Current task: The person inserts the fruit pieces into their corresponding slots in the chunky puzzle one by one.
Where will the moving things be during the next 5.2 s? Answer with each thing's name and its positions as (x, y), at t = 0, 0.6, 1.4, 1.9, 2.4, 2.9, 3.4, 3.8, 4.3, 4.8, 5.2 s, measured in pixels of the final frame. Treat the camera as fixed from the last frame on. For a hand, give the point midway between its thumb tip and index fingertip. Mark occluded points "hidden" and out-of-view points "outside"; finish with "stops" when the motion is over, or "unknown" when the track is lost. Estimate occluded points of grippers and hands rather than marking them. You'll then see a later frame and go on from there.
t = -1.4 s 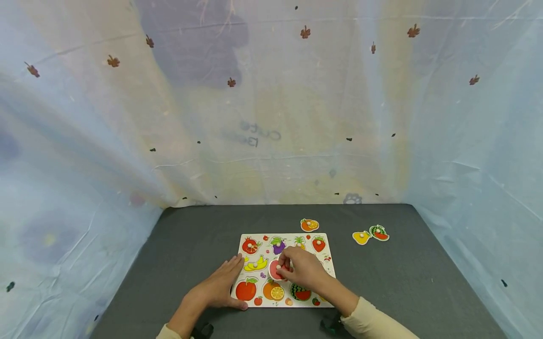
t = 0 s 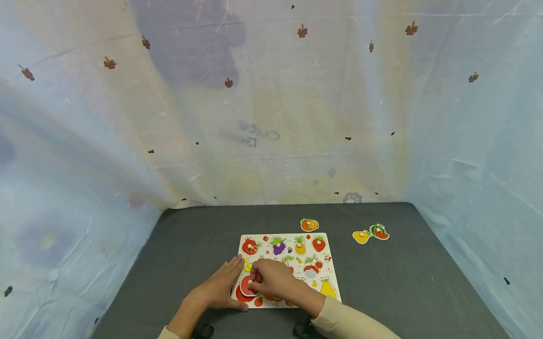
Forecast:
right hand: (247, 287) (244, 289) (242, 292) (247, 291) (258, 280) (271, 268) (285, 252) (299, 239) (307, 226) stops

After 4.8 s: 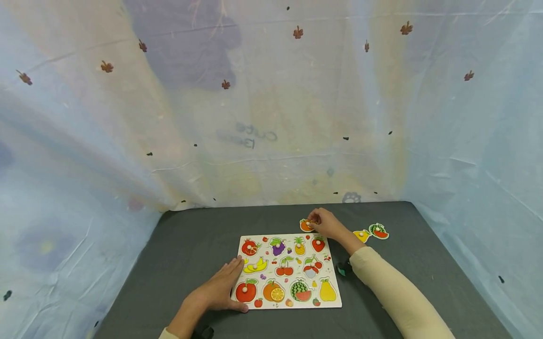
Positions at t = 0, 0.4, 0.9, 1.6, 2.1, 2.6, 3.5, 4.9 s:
orange fruit puzzle piece: (308, 225) (308, 226) (308, 225) (310, 223) (307, 225) (302, 230) (292, 244) (276, 279)
right hand: (305, 224) (305, 225) (305, 225) (306, 224) (303, 225) (298, 231) (288, 246) (273, 280)

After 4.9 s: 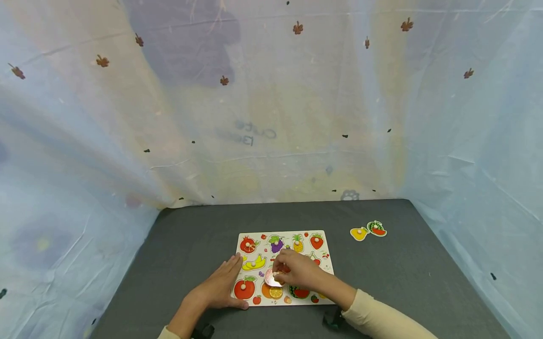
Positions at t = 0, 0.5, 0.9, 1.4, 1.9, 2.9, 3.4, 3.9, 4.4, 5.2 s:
orange fruit puzzle piece: (275, 277) (273, 284) (272, 288) stops
right hand: (271, 278) (268, 285) (267, 289) (268, 291) (270, 290) (296, 271) (319, 252) (344, 237) (364, 231) (374, 228)

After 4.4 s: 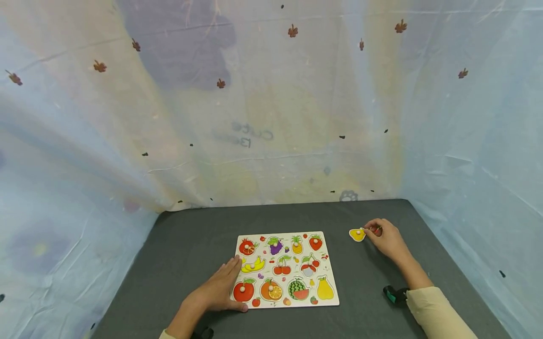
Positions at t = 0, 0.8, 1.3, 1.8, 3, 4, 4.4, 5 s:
watermelon puzzle piece: (376, 229) (375, 228) (375, 228) (374, 227) (348, 235) (323, 249) (315, 257) (307, 268)
right hand: (363, 231) (373, 228) (373, 229) (372, 228) (345, 235) (318, 252) (311, 261) (303, 271)

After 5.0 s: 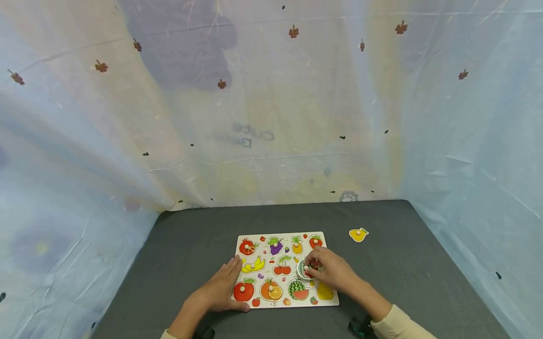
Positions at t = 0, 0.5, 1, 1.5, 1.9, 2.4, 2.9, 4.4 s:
watermelon puzzle piece: (307, 268) (301, 281) (299, 288) stops
right hand: (303, 271) (296, 284) (294, 290) (292, 291) (292, 292) (295, 290) (303, 288) (348, 238)

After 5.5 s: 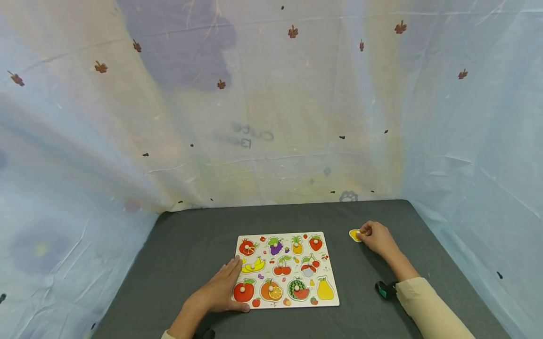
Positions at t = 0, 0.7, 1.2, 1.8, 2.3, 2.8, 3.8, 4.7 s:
yellow pear puzzle piece: (357, 235) (354, 237) (345, 243) (336, 250) (330, 263) (328, 272) (325, 287) (325, 289)
right hand: (358, 236) (353, 237) (342, 244) (334, 251) (327, 264) (325, 273) (321, 287) (321, 290)

